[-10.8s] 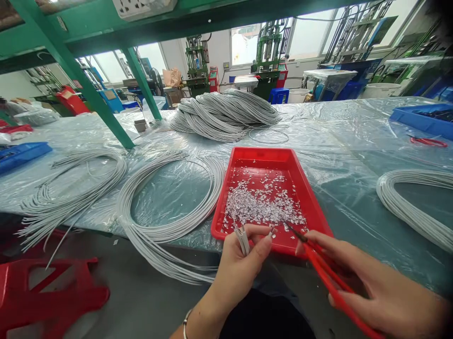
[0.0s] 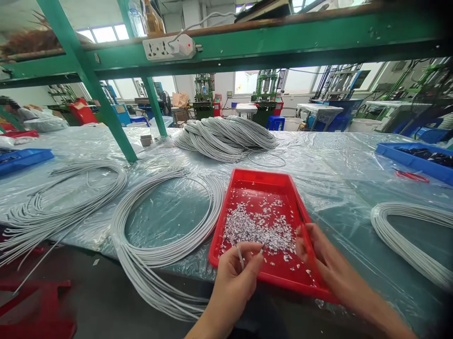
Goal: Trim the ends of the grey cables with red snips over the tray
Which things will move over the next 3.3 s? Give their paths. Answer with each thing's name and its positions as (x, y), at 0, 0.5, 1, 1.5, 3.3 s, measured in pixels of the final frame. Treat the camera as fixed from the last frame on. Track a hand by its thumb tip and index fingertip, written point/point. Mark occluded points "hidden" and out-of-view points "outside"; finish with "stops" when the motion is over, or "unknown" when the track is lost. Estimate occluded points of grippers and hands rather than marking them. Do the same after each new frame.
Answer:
red-handled snips: hidden (309, 301) (331, 291) (337, 315) outside
bunch of grey cables: (145, 281) (146, 273) (145, 275) (141, 284) (134, 292)
left hand: (266, 248)/(264, 248) (269, 261)/(271, 262) (276, 265)/(278, 266) (279, 271)/(281, 269) (297, 305)/(285, 321)

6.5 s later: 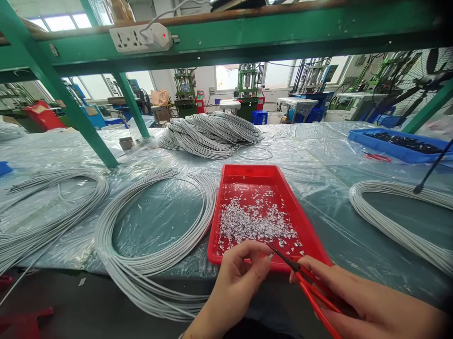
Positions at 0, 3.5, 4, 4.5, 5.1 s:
red-handled snips: (310, 285) hidden hidden (308, 242) (326, 242)
bunch of grey cables: (134, 287) hidden hidden (195, 309) (195, 309)
bunch of grey cables: (177, 250) hidden (138, 273) (158, 309) (152, 306)

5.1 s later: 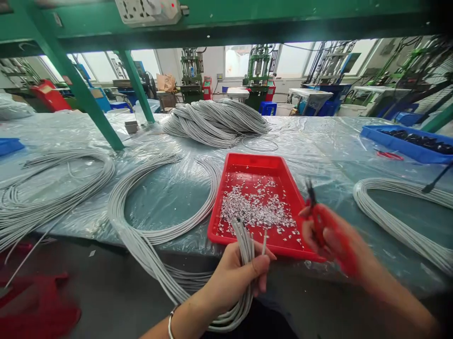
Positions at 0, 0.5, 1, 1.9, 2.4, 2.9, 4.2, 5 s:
red-handled snips: (324, 226) (311, 237) (298, 274) (298, 264) (297, 257) (286, 206) (312, 260) (301, 286)
bunch of grey cables: (156, 268) (150, 266) (151, 256) (153, 265) (147, 264) (139, 259) (147, 256) (145, 263)
left hand: (276, 255)/(270, 260) (270, 249)/(263, 251) (273, 247)/(267, 251) (275, 257)/(276, 276) (274, 248)/(268, 259) (258, 236)/(256, 230) (279, 252)/(280, 255) (273, 256)/(265, 261)
right hand: (311, 219)/(304, 214) (293, 247)/(284, 222) (297, 289)/(281, 255) unknown

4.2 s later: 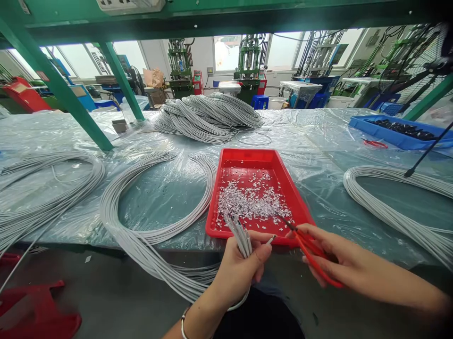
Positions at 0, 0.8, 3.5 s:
red-handled snips: (308, 247) (298, 272) hidden
left hand: (276, 242)/(277, 245) (271, 245)/(264, 251) (273, 236)/(263, 248)
right hand: (299, 252)/(282, 227) (309, 308)/(283, 252) unknown

